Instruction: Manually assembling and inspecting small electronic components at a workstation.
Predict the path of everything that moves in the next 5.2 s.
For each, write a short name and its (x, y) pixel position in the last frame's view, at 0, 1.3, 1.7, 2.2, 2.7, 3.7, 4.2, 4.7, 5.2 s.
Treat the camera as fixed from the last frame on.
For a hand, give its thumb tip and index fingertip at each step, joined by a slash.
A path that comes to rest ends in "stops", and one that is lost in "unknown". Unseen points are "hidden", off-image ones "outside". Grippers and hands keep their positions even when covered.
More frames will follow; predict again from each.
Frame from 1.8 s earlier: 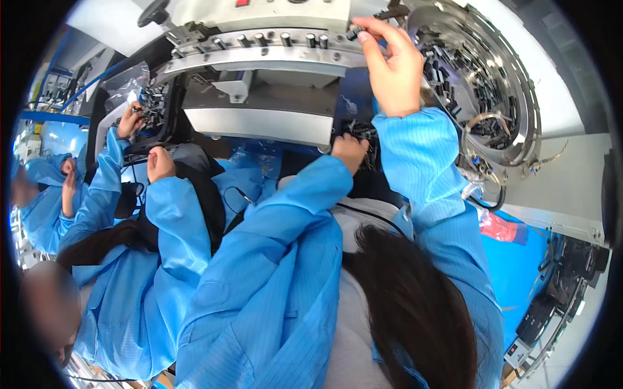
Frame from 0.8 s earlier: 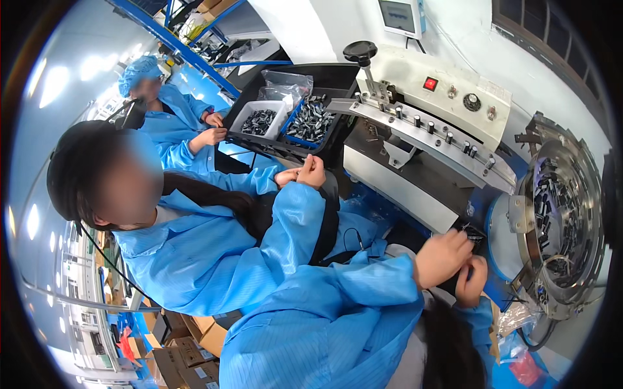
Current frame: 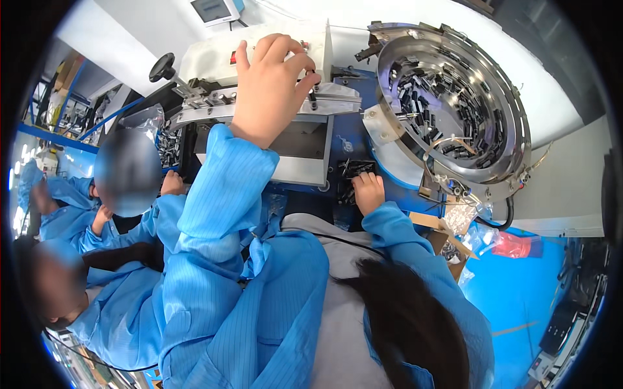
black cylindrical capacitor: (312, 97) (304, 81) (300, 81) (295, 88) (290, 95) hidden hidden hidden hidden
black cylindrical capacitor: hidden (358, 190) (357, 191) (356, 192) (347, 191) (296, 79) (301, 84) (292, 88) (283, 92)
black cylindrical capacitor: hidden (361, 163) (360, 164) (357, 163) (344, 172) (346, 75) (325, 86) (318, 91) (308, 94)
left hand: (312, 75)/(308, 71) (304, 83)/(307, 76) (292, 83)/(291, 77) (300, 88)/(301, 72) (346, 202)/(340, 154) (297, 83)/(299, 76) (303, 87)/(303, 78) (310, 122)/(308, 106) (351, 197)/(353, 192)
right hand: (355, 185)/(355, 183) (373, 173)/(366, 169) (372, 175)/(365, 171) (371, 176)/(364, 171) (359, 183)/(350, 180) (346, 78)/(341, 63) (332, 86)/(322, 76) (326, 91)/(316, 83) (355, 162)/(346, 151)

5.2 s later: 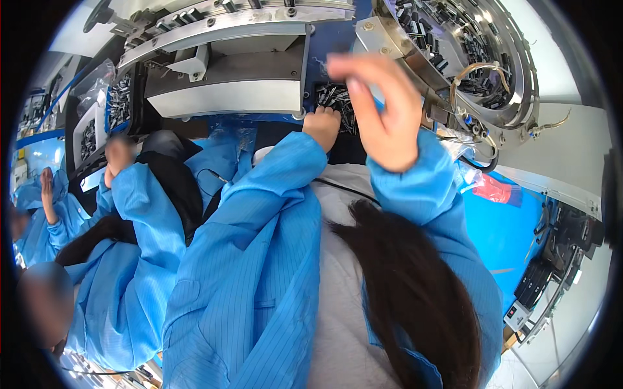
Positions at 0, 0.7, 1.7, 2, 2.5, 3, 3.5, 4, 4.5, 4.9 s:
black cylindrical capacitor: hidden hidden (338, 90) outside outside outside outside outside hidden hidden
left hand: (331, 125)/(333, 119) (333, 115)/(330, 109) outside outside (275, 0)/outside (323, 123)/(330, 116) (334, 112)/(332, 110) (362, 97)/(366, 89) outside outside
right hand: (352, 78)/(341, 63) (348, 118)/(352, 117) (337, 94)/(337, 79) (344, 2)/outside outside (338, 104)/(331, 92) (351, 114)/(352, 116) (349, 111)/(349, 110) (343, 117)/(346, 111) (341, 120)/(344, 115)

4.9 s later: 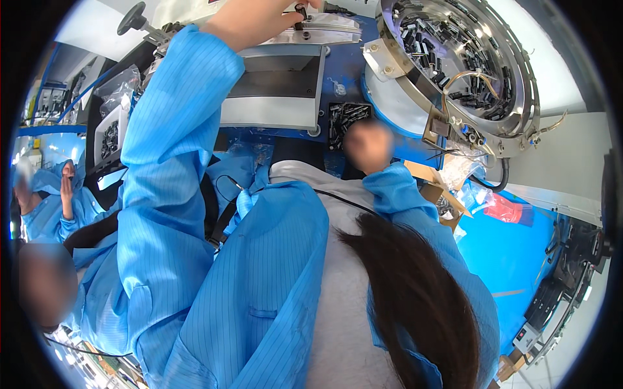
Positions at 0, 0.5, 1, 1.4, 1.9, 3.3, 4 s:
black cylindrical capacitor: (301, 12) (296, 12) (280, 21) (254, 26) (241, 26) hidden hidden
black cylindrical capacitor: hidden (355, 142) (354, 143) (326, 102) (283, 10) hidden hidden
left hand: (300, 16)/(311, 8) (290, 18)/(310, 2) (279, 26)/(288, 17) (251, 30)/(256, 26) (217, 34)/(205, 11) (310, 147)/(270, 136) (308, 146)/(269, 136)
right hand: (352, 138)/(354, 133) (349, 140)/(351, 134) (347, 140)/(348, 133) (319, 104)/(325, 93) (284, 10)/(281, 3) (339, 131)/(340, 126) (319, 71)/(312, 53)

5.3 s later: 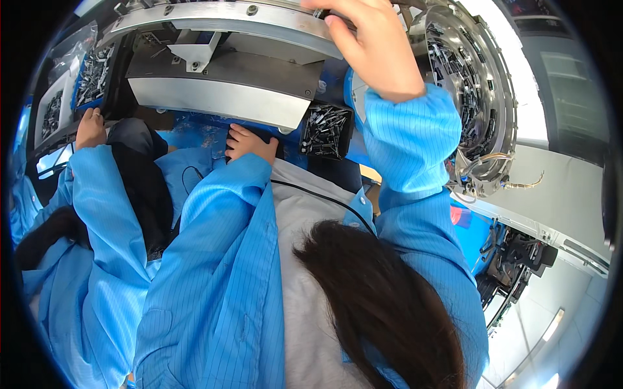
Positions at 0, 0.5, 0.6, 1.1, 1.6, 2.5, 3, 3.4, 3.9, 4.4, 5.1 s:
black cylindrical capacitor: (320, 14) (308, 8) (308, 8) (308, 8) (308, 8) hidden hidden hidden hidden hidden hidden
black cylindrical capacitor: hidden hidden (324, 119) (372, 46) (348, 2) hidden hidden hidden hidden hidden hidden
black cylindrical capacitor: hidden hidden hidden hidden hidden hidden hidden (319, 120) (348, 15) (338, 6) hidden
right hand: (334, 11)/(321, 2) (321, 121)/(328, 118) (317, 119)/(326, 117) (351, 52)/(375, 27) (343, 8)/outside (337, 129)/(334, 121) (307, 123)/(313, 116) (315, 125)/(318, 117) (356, 21)/(365, 1) (352, 8)/outside (318, 123)/(317, 116)

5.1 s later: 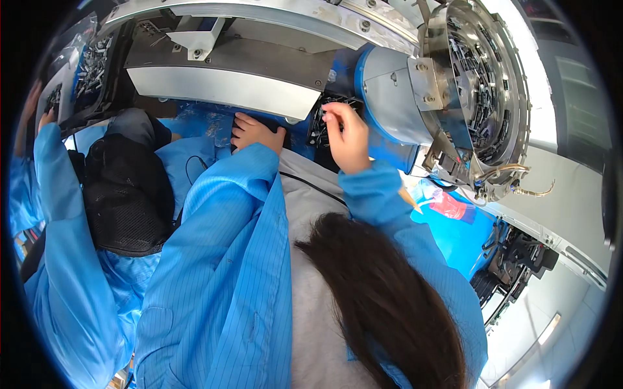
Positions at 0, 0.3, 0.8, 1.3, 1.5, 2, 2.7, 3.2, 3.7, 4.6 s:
black cylindrical capacitor: hidden hidden (347, 115) outside outside (355, 3) hidden hidden hidden hidden
black cylindrical capacitor: hidden hidden hidden hidden hidden hidden (321, 134) (377, 125) (439, 44) (387, 18)
right hand: (329, 115)/(328, 108) (319, 120)/(325, 113) (352, 121)/(353, 111) (390, 3)/outside outside (399, 41)/(406, 16) (318, 136)/(319, 127) (378, 129)/(397, 103) (449, 53)/(448, 41) (405, 23)/(401, 11)

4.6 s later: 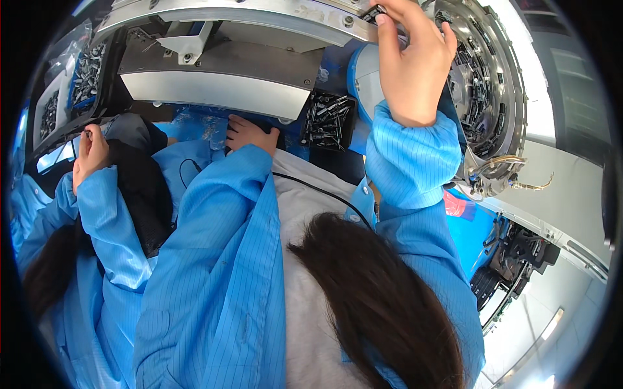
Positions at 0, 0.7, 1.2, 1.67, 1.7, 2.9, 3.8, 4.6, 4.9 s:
black cylindrical capacitor: (373, 14) (361, 9) (361, 9) hidden hidden hidden hidden hidden hidden
black cylindrical capacitor: hidden hidden hidden (442, 38) (440, 38) (383, 20) stops
black cylindrical capacitor: hidden hidden hidden hidden hidden hidden (331, 105) (411, 28) (396, 18)
right hand: (385, 16)/(381, 3) (327, 116)/(322, 109) (326, 115)/(324, 104) (431, 40)/(445, 33) (433, 39)/(446, 34) (382, 111)/(389, 102) (344, 100)/(341, 98) (404, 24)/(407, 20) (389, 19)/(389, 6)

